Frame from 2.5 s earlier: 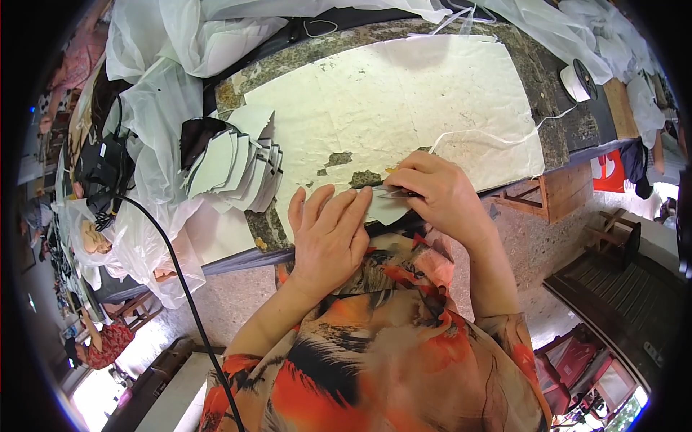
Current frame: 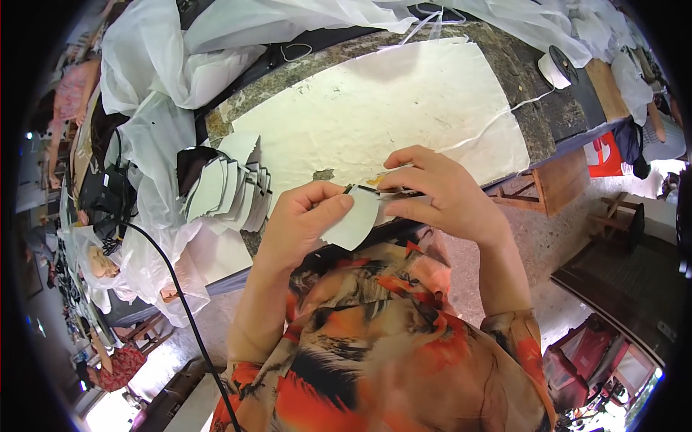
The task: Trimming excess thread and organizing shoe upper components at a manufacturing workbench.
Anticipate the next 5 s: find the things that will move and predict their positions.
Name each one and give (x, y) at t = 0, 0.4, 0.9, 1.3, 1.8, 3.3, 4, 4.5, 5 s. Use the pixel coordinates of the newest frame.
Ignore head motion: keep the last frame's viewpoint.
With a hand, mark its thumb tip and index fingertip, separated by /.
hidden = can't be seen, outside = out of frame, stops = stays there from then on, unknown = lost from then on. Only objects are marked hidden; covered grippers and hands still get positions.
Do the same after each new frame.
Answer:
black thread snips: (400, 193) (389, 190) (393, 190) (395, 189) (406, 177) (383, 193) (258, 125) (323, 111) (327, 110)
pale shoe piece with black edging: (353, 219) (359, 225) (368, 226) (366, 223) (370, 221) (342, 236) (231, 147) (235, 146) (242, 139)
left hand: (349, 200)/(353, 204) (355, 206)/(358, 198) (364, 205)/(368, 198) (363, 201)/(368, 193) (369, 202)/(373, 196) (318, 234)/(316, 236) (220, 230)/(192, 215) (228, 236)/(197, 217) (232, 226)/(202, 205)
right hand: (394, 202)/(387, 178) (375, 205)/(379, 183) (379, 204)/(383, 188) (378, 204)/(381, 185) (384, 190)/(385, 183) (359, 205)/(362, 192) (241, 146)/(244, 130) (340, 125)/(327, 94) (256, 128)/(236, 143)

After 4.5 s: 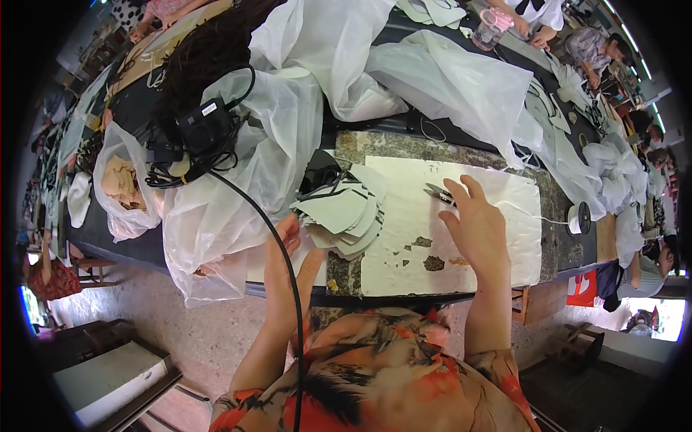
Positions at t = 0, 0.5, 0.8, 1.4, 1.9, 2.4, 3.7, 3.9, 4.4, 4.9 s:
pale shoe piece with black edging: (371, 181) (368, 176) (414, 166) (348, 208) (351, 230) (351, 228) hidden hidden hidden hidden
stack of black and pale shoe pieces: (342, 214) (343, 214) (342, 218) (339, 225) (342, 236) (343, 237) (374, 243) (375, 237) (383, 242) (370, 258)
left hand: (318, 252)/(289, 216) (332, 245)/(295, 207) (334, 246)/(296, 202) (330, 248)/(299, 220) (341, 247)/(308, 220) (335, 244)/(316, 216) (369, 282)/(345, 190) (367, 283)/(347, 191) (368, 280)/(376, 234) (370, 293)/(360, 212)
right hand: (448, 212)/(451, 185) (378, 174)/(353, 174) (430, 162)/(420, 156) (351, 209)/(342, 183) (342, 213)/(334, 184) (356, 164)/(358, 163) (393, 277)/(395, 186) (396, 270)/(395, 192) (415, 226)/(405, 217) (378, 299)/(380, 217)

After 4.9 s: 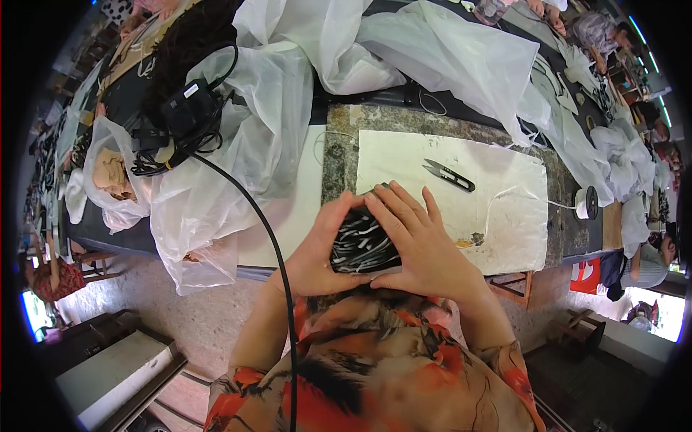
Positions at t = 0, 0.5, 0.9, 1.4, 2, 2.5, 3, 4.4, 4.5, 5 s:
stack of black and pale shoe pieces: (363, 240) (365, 226) (370, 225) (375, 228) (388, 225) (386, 226) (378, 232) (384, 230) (385, 230) (386, 240)
translucent white plastic tie strip: hidden hidden hidden hidden hidden hidden (539, 148) (548, 145) (565, 157) (448, 183)
left hand: (364, 276)/(351, 191) (365, 266)/(340, 173) (375, 270)/(348, 174) (373, 275)/(346, 176) (383, 273)/(374, 175) (383, 266)/(381, 179) (357, 268)/(384, 232) (372, 263)/(389, 240) (373, 264)/(390, 241) (375, 269)/(392, 221)
right hand: (373, 283)/(373, 195) (378, 267)/(371, 189) (376, 263)/(373, 180) (384, 261)/(384, 202) (391, 259)/(396, 184) (389, 257)/(393, 191) (388, 259)/(393, 186) (564, 131)/(556, 131) (582, 138)/(572, 135) (434, 194)/(423, 206)

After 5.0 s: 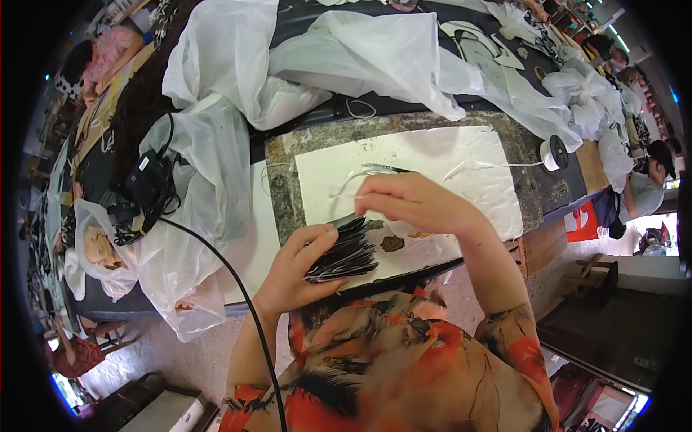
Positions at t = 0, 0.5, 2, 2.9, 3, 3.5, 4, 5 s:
stack of black and pale shoe pieces: (342, 252) (338, 253) (341, 236) (311, 222) (311, 220) (301, 217) (282, 211) (306, 224)
translucent white plastic tie strip: (351, 189) (347, 192) (353, 165) (352, 216) (346, 249) (385, 293) (357, 249) (292, 237)
left hand: (341, 280)/(338, 233) (340, 283)/(339, 241) (347, 265)/(346, 231) (326, 250)/(291, 202) (327, 247)/(291, 203) (291, 241)/(277, 196) (283, 229)/(259, 191) (293, 255)/(282, 204)
right hand: (366, 198)/(363, 211) (359, 253)/(355, 254) (372, 181)/(352, 172) (362, 231)/(356, 238) (358, 257)/(352, 261) (347, 225)/(351, 194) (362, 237)/(362, 238) (354, 234)/(343, 235)

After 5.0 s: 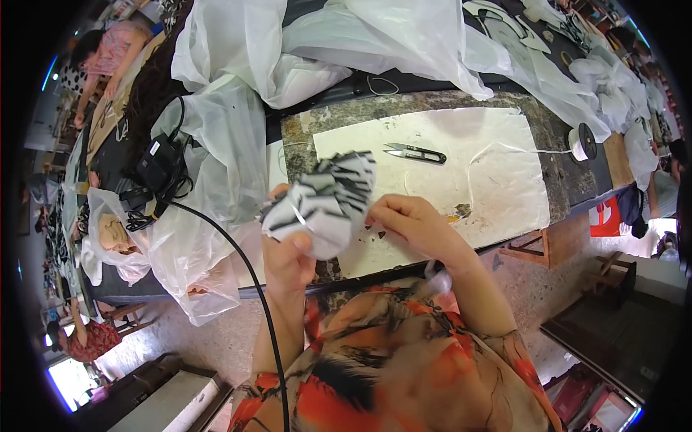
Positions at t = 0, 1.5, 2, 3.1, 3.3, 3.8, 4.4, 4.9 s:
stack of black and pale shoe pieces: (322, 205) (373, 252) (378, 246) (362, 243) (362, 234) (364, 237) (353, 240) (353, 240)
translucent white plastic tie strip: (305, 219) (375, 248) (373, 252) (348, 222) (362, 228) (374, 223) (362, 219) (342, 236)
left hand: (307, 239)/(297, 184) (366, 289)/(367, 243) (351, 281)/(373, 266) (373, 276)/(369, 254) (368, 252)/(354, 221) (359, 242)/(355, 237) (347, 236)/(343, 229) (342, 232)/(337, 230)
right hand: (374, 216)/(363, 217) (369, 211)/(361, 213) (359, 218)/(340, 207) (351, 213)/(343, 205) (354, 189)/(348, 195) (359, 175)/(349, 188) (340, 195)/(339, 198) (347, 236)/(338, 229)

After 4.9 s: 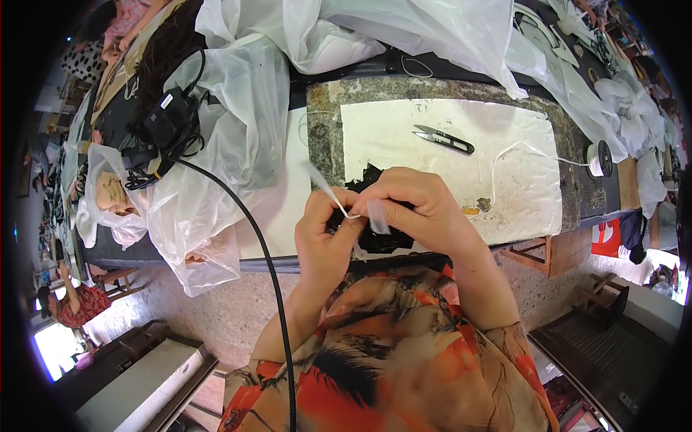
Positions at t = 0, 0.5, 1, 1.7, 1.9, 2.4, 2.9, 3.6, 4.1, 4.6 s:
translucent white plastic tie strip: (362, 214) (371, 217) (362, 211) (371, 225) (377, 220) (374, 218) (379, 230) (352, 226) (354, 223) (349, 231)
left hand: (362, 210)/(356, 207) (357, 222)/(362, 227) (331, 232)/(336, 219) (344, 283)/(341, 279) (368, 261)/(351, 263) (363, 210)/(358, 224) (383, 251)/(367, 252) (351, 234)/(344, 241) (361, 229)/(346, 216) (360, 240)/(359, 229)
right hand: (370, 215)/(361, 206) (381, 204)/(372, 198) (389, 200)/(381, 199) (391, 194)/(383, 196) (396, 192)/(389, 189) (383, 220)/(370, 202) (382, 219)/(376, 212) (361, 218)/(361, 219) (366, 233)/(369, 225) (377, 242)/(377, 238)

